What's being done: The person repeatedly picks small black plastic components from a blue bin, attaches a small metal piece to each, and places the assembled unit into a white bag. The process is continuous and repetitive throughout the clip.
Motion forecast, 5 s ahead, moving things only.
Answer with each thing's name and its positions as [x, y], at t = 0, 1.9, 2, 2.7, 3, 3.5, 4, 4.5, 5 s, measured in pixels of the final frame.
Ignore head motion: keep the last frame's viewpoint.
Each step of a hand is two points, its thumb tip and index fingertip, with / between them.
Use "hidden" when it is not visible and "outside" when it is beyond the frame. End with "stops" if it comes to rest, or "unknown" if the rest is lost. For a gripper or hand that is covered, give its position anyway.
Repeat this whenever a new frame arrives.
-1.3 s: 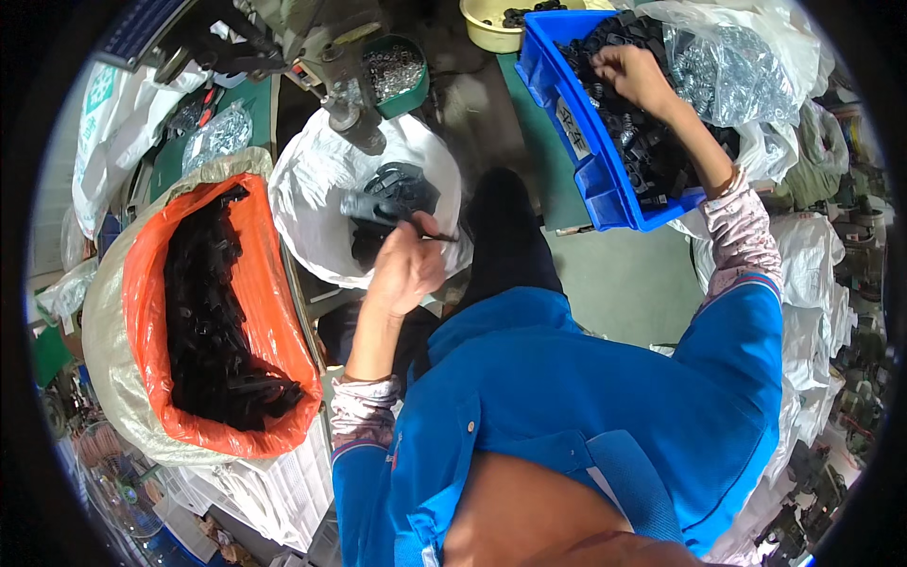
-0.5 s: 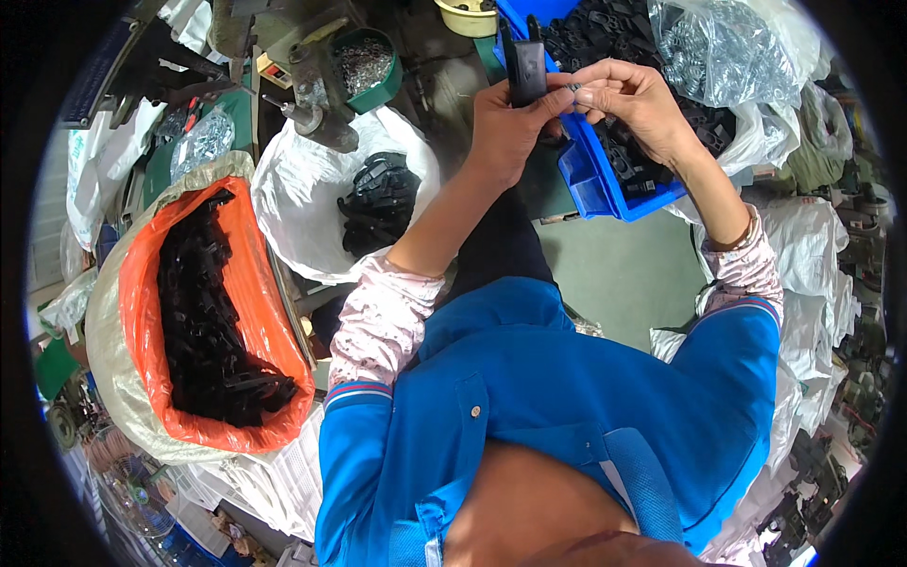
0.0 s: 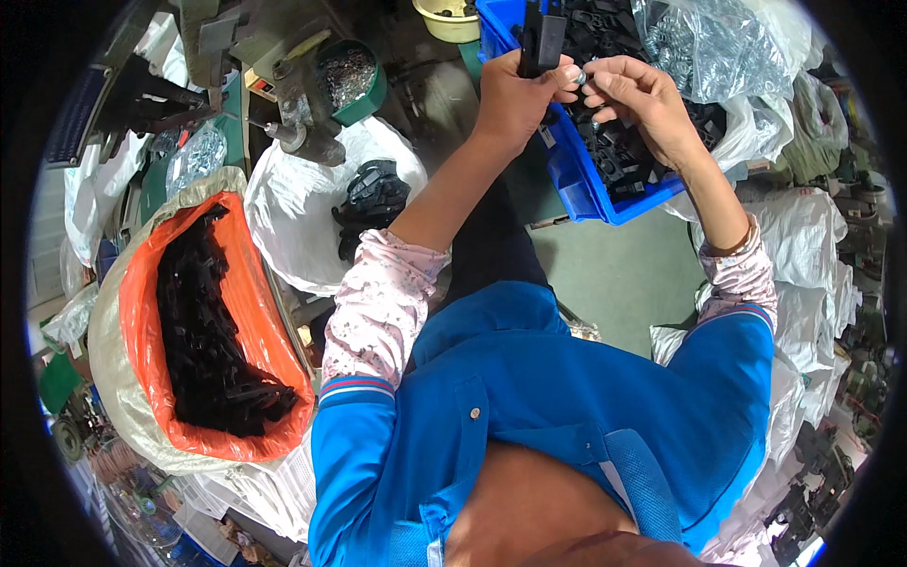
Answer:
black curved plastic handle: [541, 45] [477, 96] [476, 97] [396, 167] [373, 187] [340, 195] [343, 200] [331, 209] [350, 224]
small metal spring: [581, 77] [526, 117] [526, 118] [442, 148] [410, 162] [363, 185] [365, 194] [361, 185] [356, 175]
small black plastic block: hidden [607, 131] [610, 129] [444, 156] [406, 182] [381, 172] [380, 185] [375, 189] [363, 154]
left hand: [573, 69]/[570, 61] [520, 120]/[521, 105] [519, 122]/[520, 106] [416, 176]/[405, 158] [384, 199]/[374, 184] [362, 199]/[352, 184] [359, 204]/[355, 196] [355, 207]/[352, 195] [340, 229]/[350, 206]
right hand: [601, 76]/[586, 72] [597, 143]/[598, 126] [600, 141]/[601, 125] [469, 148]/[453, 140] [404, 160]/[398, 169] [390, 174]/[373, 162] [392, 175]/[380, 171] [385, 180]/[371, 168] [376, 132]/[364, 131]

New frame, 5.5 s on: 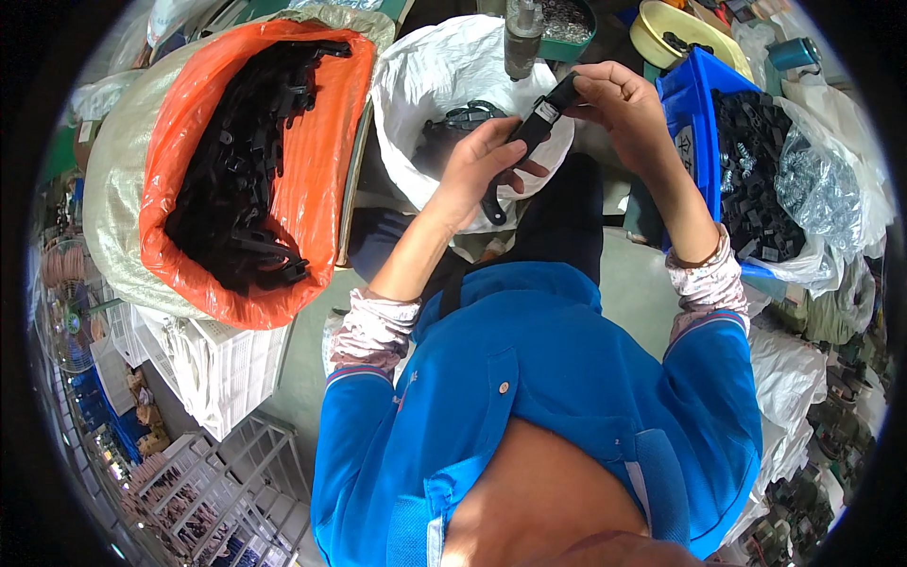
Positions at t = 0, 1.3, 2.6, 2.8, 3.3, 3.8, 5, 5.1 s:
black curved plastic handle: [522, 142] [507, 152] [535, 73] [534, 66] [511, 59] [507, 1] outside [489, 26]
black toothed plastic piece: hidden [679, 37] [646, 27] [602, 41] [565, 34] outside outside [535, 1]
left hand: [520, 143]/[530, 123] [514, 147]/[498, 151] [543, 94]/[523, 93] [543, 91]/[522, 88] [520, 76]/[500, 71] [511, 17]/[481, 13] [503, 20]/outside [487, 50]/[477, 23]
right hand: [582, 82]/[571, 77] [678, 21]/[675, 22] [661, 27]/[641, 10] [618, 46]/[602, 27] [560, 45]/[555, 22] outside [561, 15]/[561, 0] [562, 9]/outside

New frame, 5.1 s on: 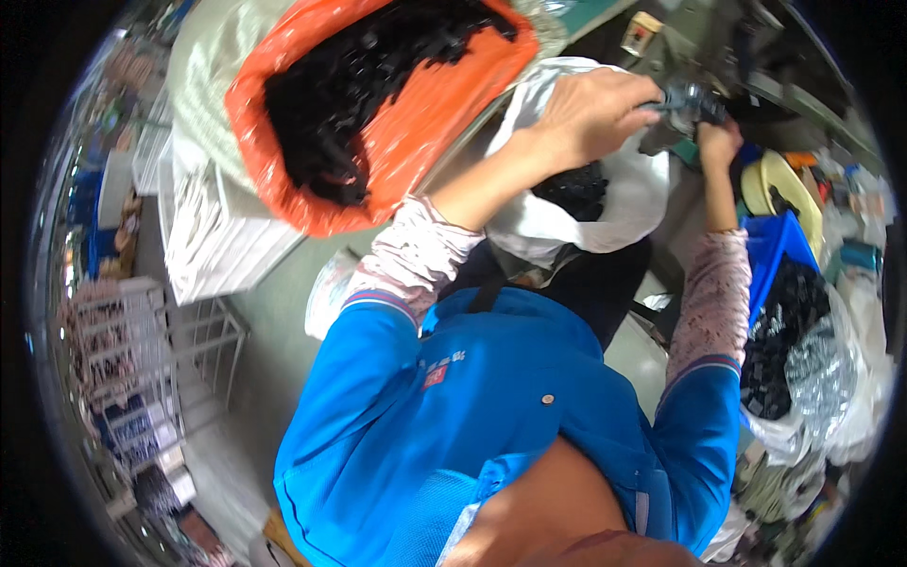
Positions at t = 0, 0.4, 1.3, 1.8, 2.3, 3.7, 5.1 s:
black curved plastic handle: hidden hidden [547, 156] [655, 235] [706, 278] [755, 295] [763, 302]
left hand: [649, 120]/[656, 96] [365, 134]/[336, 123] [566, 146]/[570, 131] [683, 230]/[684, 231] [721, 294]/[726, 278] [763, 324]/[767, 312] [773, 330]/[771, 326]
right hand: [704, 114]/[708, 103] [714, 112]/[718, 105] [700, 138]/[703, 126] [772, 289]/[782, 271] [724, 325]/[726, 317] [766, 344]/[766, 333] [773, 345]/[773, 330]

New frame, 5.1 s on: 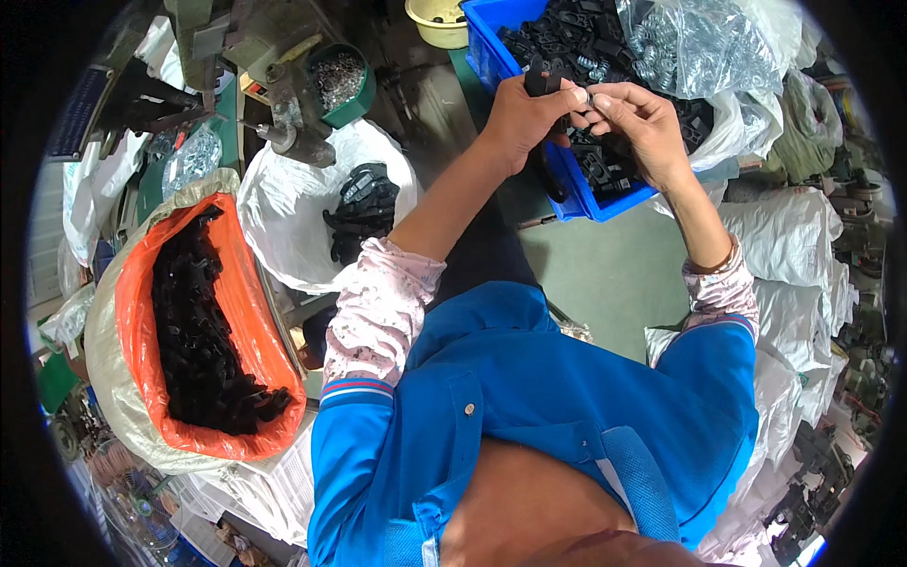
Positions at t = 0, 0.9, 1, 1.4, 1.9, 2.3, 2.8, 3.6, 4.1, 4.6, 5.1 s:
black curved plastic handle: [541, 91] [368, 170] [344, 193] [315, 238] [317, 226] [316, 241] [340, 245] [354, 249] [360, 242] [364, 189] [350, 245]
small metal spring: [585, 102] [374, 148] [355, 162] [338, 196] [332, 198] [354, 162] [348, 182] [350, 205] hidden hidden hidden
small black plastic block: hidden [381, 154] [360, 164] [357, 184] [352, 184] [366, 154] [349, 160] [348, 177] [350, 192] [371, 164] hidden
left hand: [581, 92]/[581, 89] [411, 157]/[384, 131] [383, 170]/[351, 149] [335, 212]/[320, 202] [338, 209]/[328, 211] [292, 214]/[308, 204] [348, 231]/[345, 196] [360, 233]/[357, 199] [362, 220]/[355, 201] [387, 195]/[367, 197] [358, 249]/[349, 265]
right hand: [605, 98]/[591, 86] [409, 141]/[383, 141] [381, 140]/[356, 139] [365, 161]/[356, 183] [369, 174]/[356, 165] [384, 142]/[371, 140] [355, 134]/[339, 139] [346, 158]/[334, 156] [353, 180]/[350, 175] [383, 166]/[385, 163] outside

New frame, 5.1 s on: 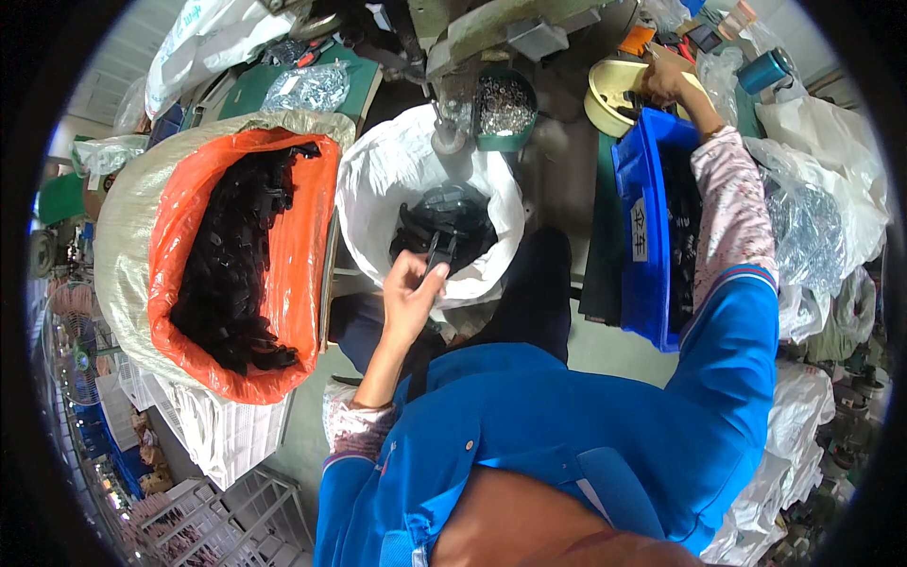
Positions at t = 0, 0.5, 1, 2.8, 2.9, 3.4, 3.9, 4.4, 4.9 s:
black curved plastic handle: [438, 261] [428, 245] [449, 185] [426, 122] [423, 124] [415, 127] hidden hidden hidden
black curved plastic handle: hidden hidden hidden hidden hidden hidden hidden [289, 185] [253, 231]
black toothed plastic piece: hidden [635, 59] [509, 136] [469, 98] [477, 98] [462, 108] hidden hidden hidden
left hand: [444, 269]/[428, 278] [434, 243]/[417, 252] [463, 203]/[437, 207] [426, 141]/[401, 133] [428, 140]/[403, 132] [424, 139]/[401, 132] [368, 195]/[353, 163] [290, 194]/[281, 197] [267, 236]/[260, 229]
right hand: [645, 85]/[649, 88] [645, 55]/[641, 56] [526, 139]/[511, 114] [471, 97]/[472, 94] [482, 91]/[485, 84] [502, 101]/[497, 80] [517, 85]/[513, 74] [520, 89]/[517, 75] [514, 78]/[513, 71]

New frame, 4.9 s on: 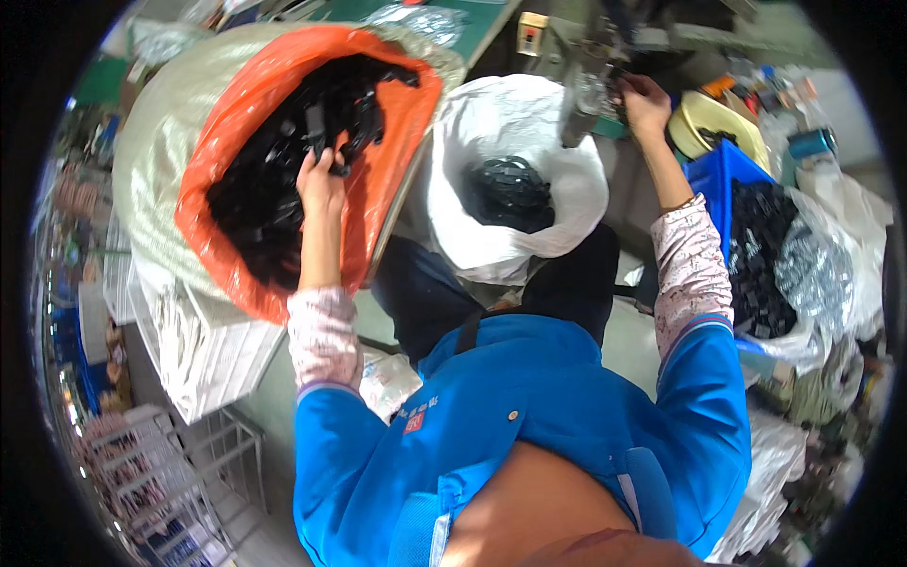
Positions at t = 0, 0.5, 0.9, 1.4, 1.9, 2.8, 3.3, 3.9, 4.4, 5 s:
black curved plastic handle: [320, 139] [474, 165] [535, 200] [625, 214] [669, 217] [720, 223] [730, 221] [732, 216] [681, 192] [495, 152]
small metal spring: hidden hidden hidden hidden hidden [739, 262] [744, 255] [759, 257] [682, 205] [534, 141]
left hand: [334, 148]/[328, 139] [484, 201]/[477, 172] [561, 222]/[561, 196] [649, 226]/[655, 215] [693, 245]/[696, 231] [731, 259]/[732, 241] [740, 252]/[739, 238] [738, 255]/[742, 238] [694, 228]/[695, 201] [535, 152]/[530, 146]
right hand: [625, 82]/[624, 76] [599, 69]/[597, 60] [708, 146]/[706, 138] [748, 217]/[754, 212] [740, 255]/[736, 244] [745, 267]/[744, 267] [750, 263]/[744, 263] [766, 265]/[764, 255] [713, 220]/[713, 208] [575, 151]/[562, 140]

